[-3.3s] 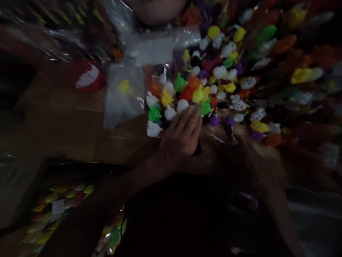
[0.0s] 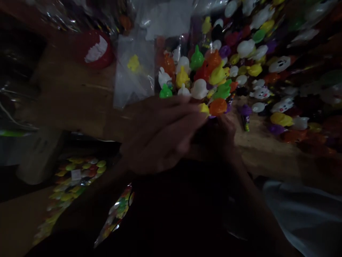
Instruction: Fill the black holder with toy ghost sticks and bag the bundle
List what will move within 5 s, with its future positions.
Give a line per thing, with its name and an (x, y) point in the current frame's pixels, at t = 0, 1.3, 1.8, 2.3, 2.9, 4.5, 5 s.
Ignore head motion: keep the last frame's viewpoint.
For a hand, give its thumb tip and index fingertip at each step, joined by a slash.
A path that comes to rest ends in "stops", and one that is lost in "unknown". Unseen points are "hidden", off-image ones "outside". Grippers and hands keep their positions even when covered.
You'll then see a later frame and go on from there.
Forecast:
orange pumpkin toy stick: (218, 107) (231, 91) stops
orange pumpkin toy stick: hidden hidden (244, 123) (210, 129) (196, 124) (184, 123) (184, 123)
yellow animal toy stick: hidden hidden hidden hidden hidden (255, 99) (225, 125)
right hand: (206, 118)/(201, 117) (289, 83)/(285, 75) (238, 134)/(237, 139) (195, 129)/(196, 132) (188, 128)/(191, 130) (255, 108)/(254, 93) (248, 142)/(247, 135)

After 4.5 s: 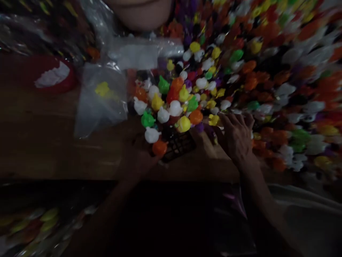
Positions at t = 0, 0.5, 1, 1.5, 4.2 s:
yellow animal toy stick: (214, 120) (196, 143) (195, 148) (188, 136) (165, 147)
right hand: (215, 127)/(212, 115) (216, 156)/(214, 149) (182, 155)/(183, 155) (173, 145)/(174, 145) (230, 138)/(224, 143)

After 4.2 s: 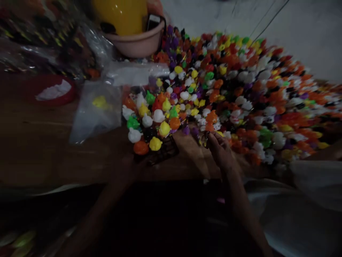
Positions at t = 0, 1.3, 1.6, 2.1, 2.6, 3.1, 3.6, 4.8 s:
orange pumpkin toy stick: (212, 120) (198, 147) (175, 138) (169, 142) (169, 138) stops
white ghost toy stick: hidden hidden hidden hidden hidden hidden (187, 146) (179, 135)
left hand: (146, 156)/(140, 153) (160, 124)/(162, 111) (161, 123)/(164, 113) (170, 123)/(169, 110) (167, 179)/(173, 178) (164, 170)/(169, 164) (166, 167)/(170, 157) (168, 167)/(171, 155)
right hand: (208, 134)/(206, 140) (183, 151)/(183, 149) (165, 145)/(164, 144) (164, 147)/(163, 152) (208, 121)/(202, 115) (203, 116)/(203, 111) (194, 154)/(196, 145) (173, 142)/(171, 140)

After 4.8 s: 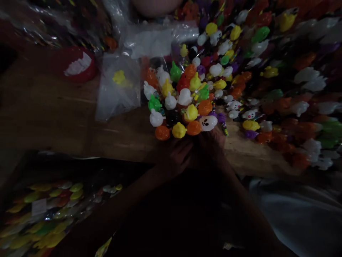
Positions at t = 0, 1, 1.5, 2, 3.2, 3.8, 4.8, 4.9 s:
white cat toy stick: hidden hidden hidden hidden (196, 150) (188, 143) (172, 142) (172, 142)
left hand: (189, 155)/(194, 143) (193, 146)/(201, 139) (194, 147)/(202, 140) (195, 146)/(200, 140) (171, 146)/(172, 137) (172, 146)/(170, 136) (172, 147)/(167, 148) (172, 147)/(168, 147)
right hand: (198, 129)/(195, 127) (270, 98)/(272, 94) (270, 100)/(267, 104) (272, 104)/(267, 103) (207, 142)/(201, 132) (174, 146)/(179, 149) (243, 141)/(240, 128) unknown

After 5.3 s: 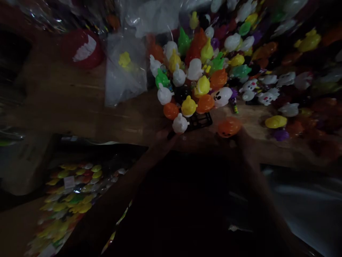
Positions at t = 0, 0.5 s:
orange pumpkin toy stick: (228, 128) (211, 125)
right hand: (223, 131)/(225, 131) (193, 130)/(195, 133)

